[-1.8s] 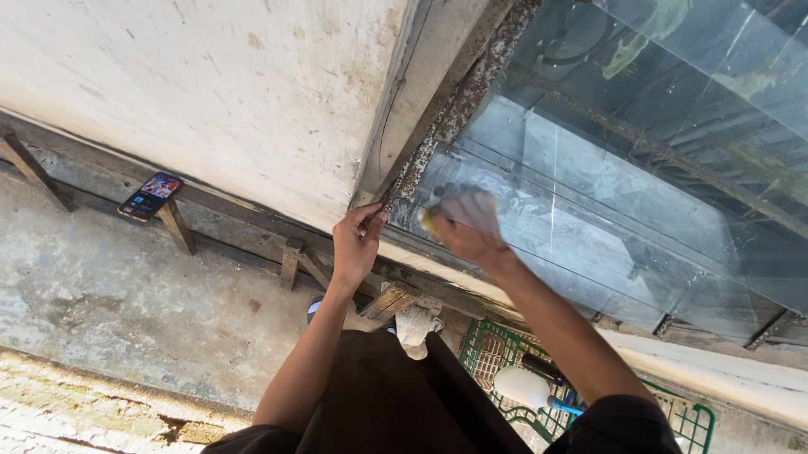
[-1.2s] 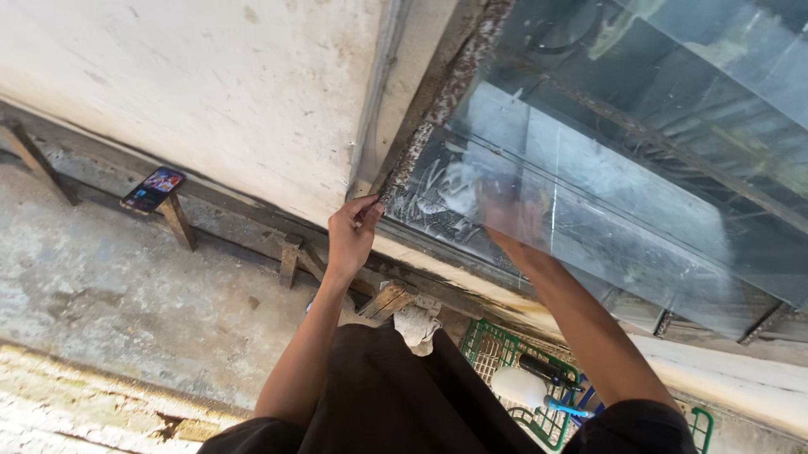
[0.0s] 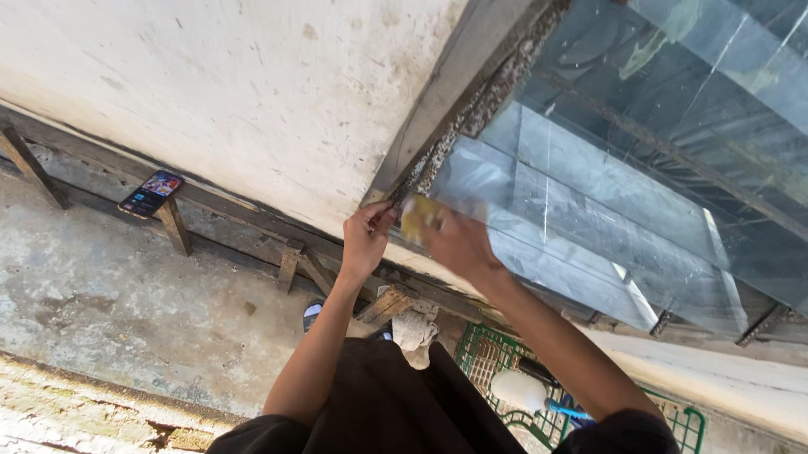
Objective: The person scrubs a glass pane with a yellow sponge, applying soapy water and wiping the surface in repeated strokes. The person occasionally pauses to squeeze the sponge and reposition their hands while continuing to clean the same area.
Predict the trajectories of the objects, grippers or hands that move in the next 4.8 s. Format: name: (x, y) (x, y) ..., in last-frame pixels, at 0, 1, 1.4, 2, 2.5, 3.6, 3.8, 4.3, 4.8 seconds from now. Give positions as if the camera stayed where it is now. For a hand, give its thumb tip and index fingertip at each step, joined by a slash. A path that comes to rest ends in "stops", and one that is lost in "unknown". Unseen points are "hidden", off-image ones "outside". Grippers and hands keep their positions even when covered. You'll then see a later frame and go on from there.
yellow sponge: (420, 218) (475, 243) (511, 223) (498, 248) (470, 176) (510, 232) (506, 221) (438, 216) (529, 221)
right hand: (427, 199)/(439, 195) (485, 237)/(485, 217) (500, 230)/(497, 216) (503, 240)/(492, 229) (454, 194)/(453, 177) (489, 272)/(530, 210) (477, 244)/(519, 196) (436, 226)/(470, 179) (501, 235)/(535, 196)

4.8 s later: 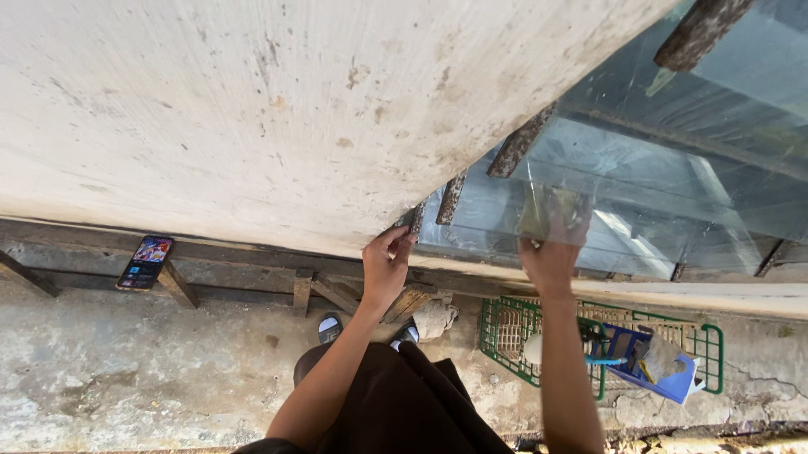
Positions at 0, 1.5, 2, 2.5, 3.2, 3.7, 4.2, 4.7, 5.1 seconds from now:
yellow sponge: (545, 212) hidden (506, 225) (521, 201) (501, 218) (496, 218) (489, 195) hidden hidden
left hand: (413, 236)/(409, 228) (415, 224)/(419, 223) (415, 225)/(411, 225) (414, 225)/(412, 223) (400, 250)/(408, 246) (425, 239)/(433, 238) (408, 236)/(405, 224) stops
right hand: (520, 230)/(546, 187) (482, 242)/(475, 219) (507, 239)/(500, 216) (516, 202)/(524, 181) (487, 239)/(507, 218) (478, 244)/(499, 220) (486, 200)/(505, 184) (482, 174)/(492, 153) (443, 164)/(452, 151)

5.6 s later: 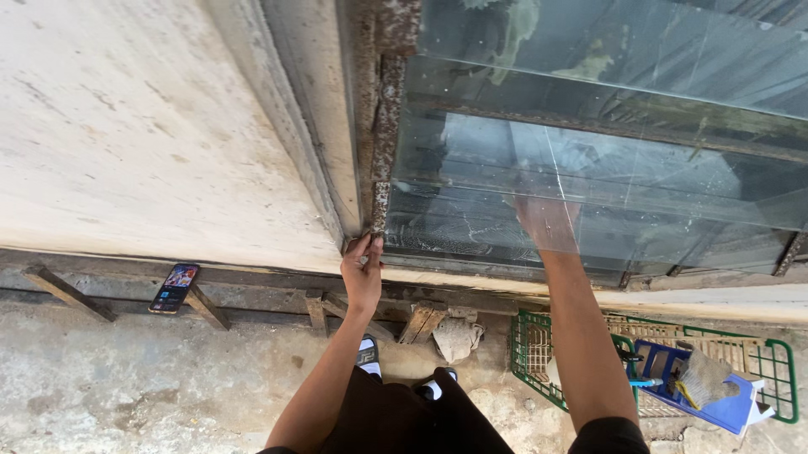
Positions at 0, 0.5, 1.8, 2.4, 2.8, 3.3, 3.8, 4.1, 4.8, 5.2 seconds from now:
yellow sponge: hidden hidden (480, 252) (484, 224) (433, 192) (422, 241) (486, 203) (451, 197) (425, 204) (450, 204)
left hand: (379, 241)/(378, 232) (379, 245)/(384, 238) (361, 258)/(382, 263) (362, 443)/(366, 439) (354, 447)/(365, 446) (357, 325)/(372, 318) (380, 242)/(383, 237) stops
right hand: (512, 175)/(523, 166) (430, 177)/(433, 156) (492, 251)/(497, 246) (469, 239)/(502, 214) (420, 209)/(439, 184) (421, 254)/(422, 222) (474, 220)/(480, 196) (444, 217)/(455, 206) (413, 201)/(423, 215) (449, 229)/(461, 186)

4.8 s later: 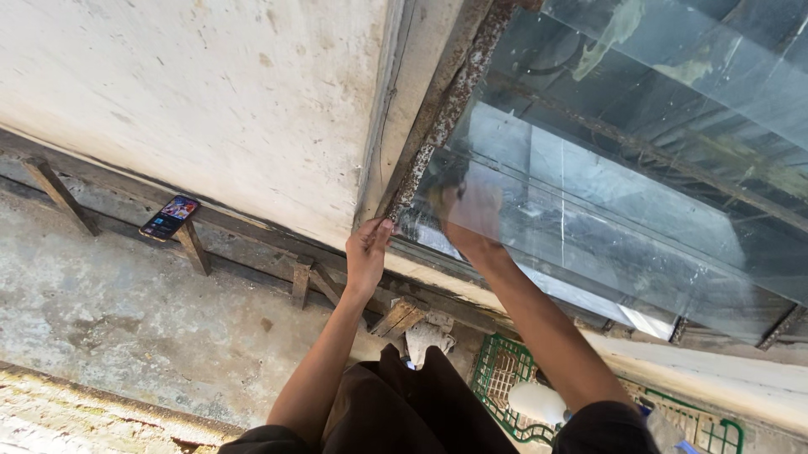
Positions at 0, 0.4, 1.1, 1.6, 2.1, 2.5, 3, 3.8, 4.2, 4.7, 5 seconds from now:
yellow sponge: (447, 198) (469, 205) (596, 441) outside (638, 430) (645, 445) stops
black spray bottle: (561, 380) (561, 380) (561, 380) (543, 375) (535, 363) (549, 374) (471, 342) (425, 279) (426, 269) (450, 280) (430, 268)
left hand: (388, 223)/(393, 222) (387, 222)/(394, 218) (539, 352)/(539, 349) (557, 382)/(563, 373) (554, 375)/(554, 362) (579, 389)/(573, 371) (434, 324)/(432, 321) (400, 289)/(413, 297) (400, 284)/(419, 288) (423, 282)/(437, 293) (406, 274)/(424, 287)
right hand: (436, 192)/(441, 208) (461, 229)/(485, 190) (594, 440)/(632, 451) (630, 446)/outside (623, 421)/(655, 445) (560, 393)/(603, 376) (472, 338)/(509, 308) (416, 245)/(421, 252) (418, 236)/(429, 243) (455, 240)/(458, 257) (427, 234)/(433, 254)

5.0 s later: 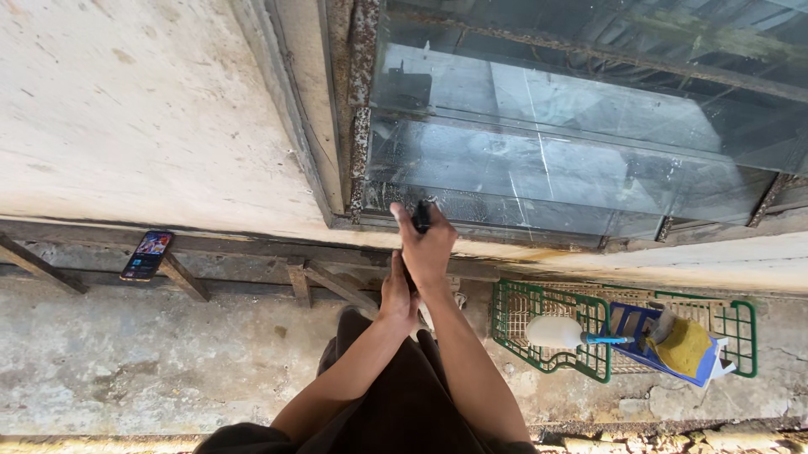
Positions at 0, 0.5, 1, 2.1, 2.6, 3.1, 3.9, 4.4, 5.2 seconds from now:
yellow sponge: (684, 346) (684, 346) (684, 346) (682, 356) (704, 365) stops
black spray bottle: (417, 240) (478, 255) (671, 329) (550, 302) (568, 310) stops
gray work glove with yellow cuff: (662, 325) (662, 325) (662, 325) (662, 325) (661, 328) (691, 334) (490, 172) (381, 162) (378, 171)
left hand: (396, 253)/(419, 260) (436, 257)/(448, 250) (553, 300)/(543, 286) (535, 310)/(538, 297) (523, 312)/(529, 296) (473, 311)/(466, 298) (310, 210)/(309, 193) (306, 210)/(315, 201) (309, 207)/(315, 204)
right hand: (397, 208)/(411, 226) (456, 262)/(490, 229) (631, 324)/(650, 318) (657, 356)/(696, 375) (626, 331)/(638, 322) (693, 330)/(692, 326) (450, 211)/(455, 196) (341, 181)/(378, 139) (353, 171)/(345, 139)

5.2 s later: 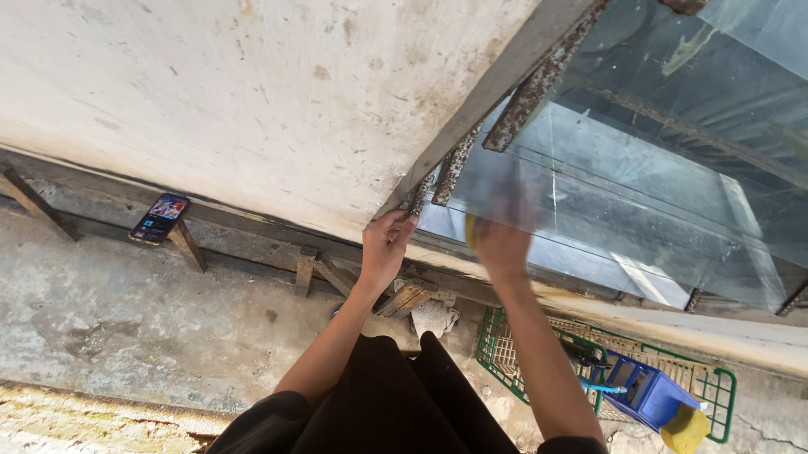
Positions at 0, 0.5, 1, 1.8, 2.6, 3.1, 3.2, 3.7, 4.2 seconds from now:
gray work glove with yellow cuff: (505, 208) (532, 208) (436, 192) (551, 223) (475, 176) (478, 151) (481, 162) (507, 181) (535, 222)
left hand: (413, 220)/(414, 217) (407, 220)/(413, 211) (411, 222)/(415, 219) (413, 221)/(417, 214) (414, 212)/(412, 202) (420, 207)/(417, 198) (419, 208)/(418, 201) (421, 218)/(426, 219) (414, 216)/(421, 211)
right hand: (478, 201)/(484, 171) (501, 197)/(506, 178) (450, 169)/(457, 159) (560, 192)/(578, 171) (476, 184)/(471, 172) (463, 158)/(459, 149) (486, 161)/(484, 155) (504, 172)/(516, 176) (502, 212)/(537, 179)

